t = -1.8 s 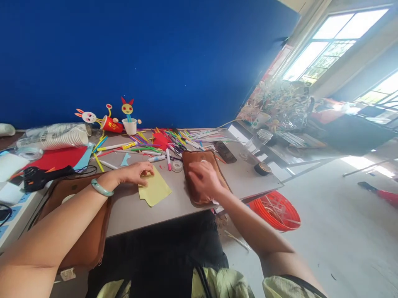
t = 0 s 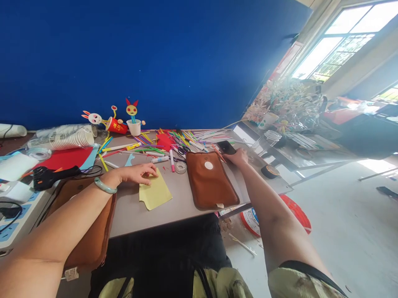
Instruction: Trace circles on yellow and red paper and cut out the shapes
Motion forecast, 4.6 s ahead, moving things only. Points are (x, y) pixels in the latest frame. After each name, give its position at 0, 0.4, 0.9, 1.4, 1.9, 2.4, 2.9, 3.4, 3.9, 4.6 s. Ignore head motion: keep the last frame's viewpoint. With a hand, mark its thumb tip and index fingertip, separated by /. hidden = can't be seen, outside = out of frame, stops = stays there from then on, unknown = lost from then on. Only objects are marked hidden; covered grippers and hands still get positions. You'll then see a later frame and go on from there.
yellow paper sheet: (155, 190) (156, 190) (154, 178) (154, 177) (154, 174) stops
black smartphone: (227, 149) (214, 169) (162, 209) (156, 206) (163, 202) (166, 205) stops
left hand: (151, 184)/(157, 180) (148, 189)/(158, 179) (143, 182)/(151, 167) (146, 178)/(152, 167) (146, 177)/(149, 168) (146, 177)/(149, 166) (146, 177)/(149, 166) stops
right hand: (223, 155)/(235, 151) (211, 180)/(220, 166) (170, 228)/(173, 203) (160, 224)/(169, 202) (165, 220)/(175, 201) (162, 219)/(175, 198) (169, 228)/(177, 196) (168, 243)/(172, 198) (180, 255)/(182, 213) (175, 261)/(172, 211)

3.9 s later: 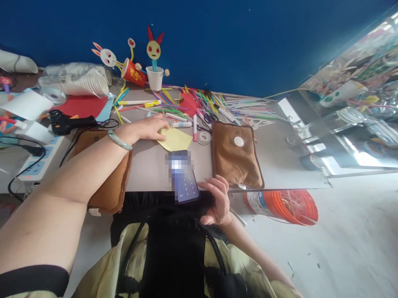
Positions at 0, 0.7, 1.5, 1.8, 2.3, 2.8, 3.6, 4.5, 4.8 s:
right hand: (193, 221)/(199, 185) (190, 228)/(193, 183) (187, 228)/(191, 183) (195, 224)/(197, 183) (200, 222)/(206, 184) (200, 219)/(206, 185) (194, 217)/(201, 184) (192, 220)/(200, 185) (193, 221)/(201, 186)

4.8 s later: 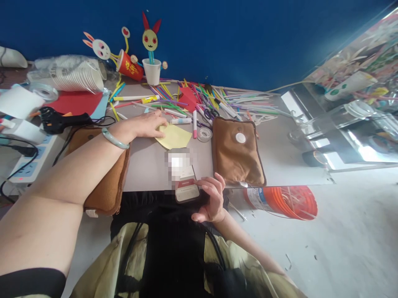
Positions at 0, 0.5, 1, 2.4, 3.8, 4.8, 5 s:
right hand: (193, 221)/(201, 186) (189, 217)/(199, 181) (188, 211)/(201, 161) (189, 203)/(197, 152) (197, 206)/(204, 157) (199, 208)/(199, 170) (199, 208)/(199, 170)

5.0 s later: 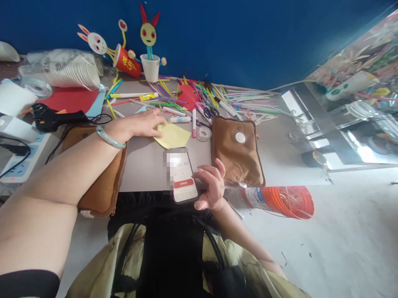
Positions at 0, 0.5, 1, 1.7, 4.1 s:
right hand: (197, 210)/(197, 171) (198, 210)/(198, 172) (198, 210)/(198, 172) (196, 209)/(198, 173) (219, 183)/(220, 180)

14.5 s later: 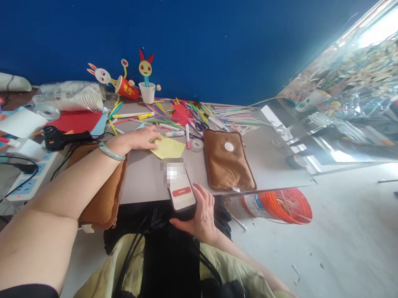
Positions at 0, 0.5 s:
right hand: (170, 218)/(193, 186) (168, 212)/(194, 177)

